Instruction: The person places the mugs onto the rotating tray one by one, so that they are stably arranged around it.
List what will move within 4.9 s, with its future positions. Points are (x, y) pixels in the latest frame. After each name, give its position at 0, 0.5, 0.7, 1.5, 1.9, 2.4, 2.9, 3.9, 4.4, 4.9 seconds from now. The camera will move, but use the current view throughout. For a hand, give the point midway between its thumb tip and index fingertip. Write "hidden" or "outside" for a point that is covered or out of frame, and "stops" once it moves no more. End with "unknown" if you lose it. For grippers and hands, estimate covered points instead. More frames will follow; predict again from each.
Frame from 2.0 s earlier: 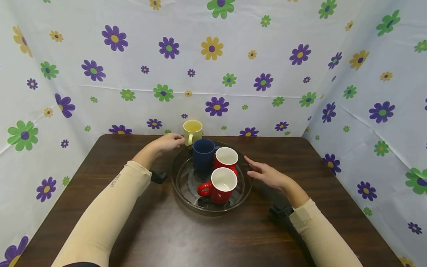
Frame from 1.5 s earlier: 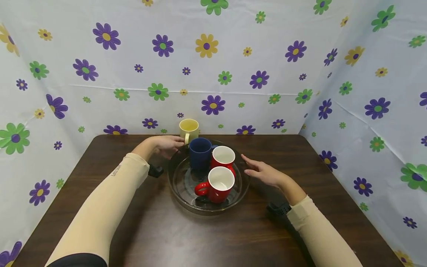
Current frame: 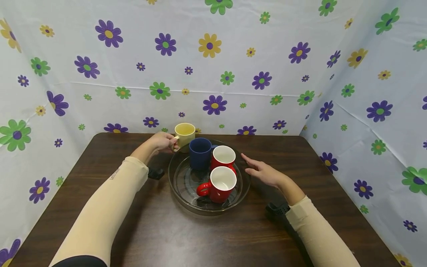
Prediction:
yellow mug: (185, 134) (174, 134) (170, 134) (161, 136) (158, 134) (162, 136) (167, 139) (187, 160) (196, 171) (198, 175)
left hand: (176, 144) (163, 142) (158, 141) (145, 143) (142, 141) (143, 143) (146, 146) (164, 161) (174, 170) (176, 173)

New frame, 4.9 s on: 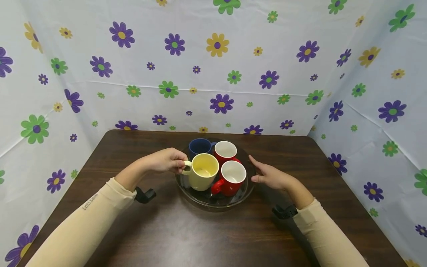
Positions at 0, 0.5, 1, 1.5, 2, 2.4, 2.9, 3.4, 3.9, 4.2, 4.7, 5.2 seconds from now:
left hand: (183, 169) (185, 170) (187, 165) (185, 165) (186, 163) (189, 166) (197, 171) (201, 171) stops
right hand: (250, 168) (250, 167) (250, 167) (250, 166) (250, 166) (250, 167) (250, 168) (250, 167) (249, 166) (246, 172) (238, 173) (238, 173)

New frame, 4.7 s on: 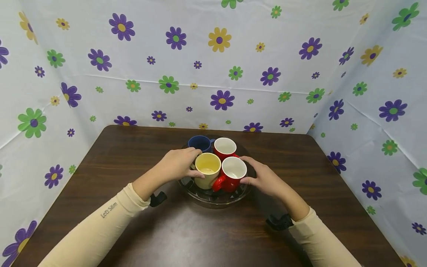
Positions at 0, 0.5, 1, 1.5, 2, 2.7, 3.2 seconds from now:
left hand: (202, 169) (203, 170) (196, 163) (177, 160) (179, 164) (178, 168) (178, 173)
right hand: (239, 171) (239, 170) (249, 169) (251, 169) (251, 168) (250, 165) (250, 162)

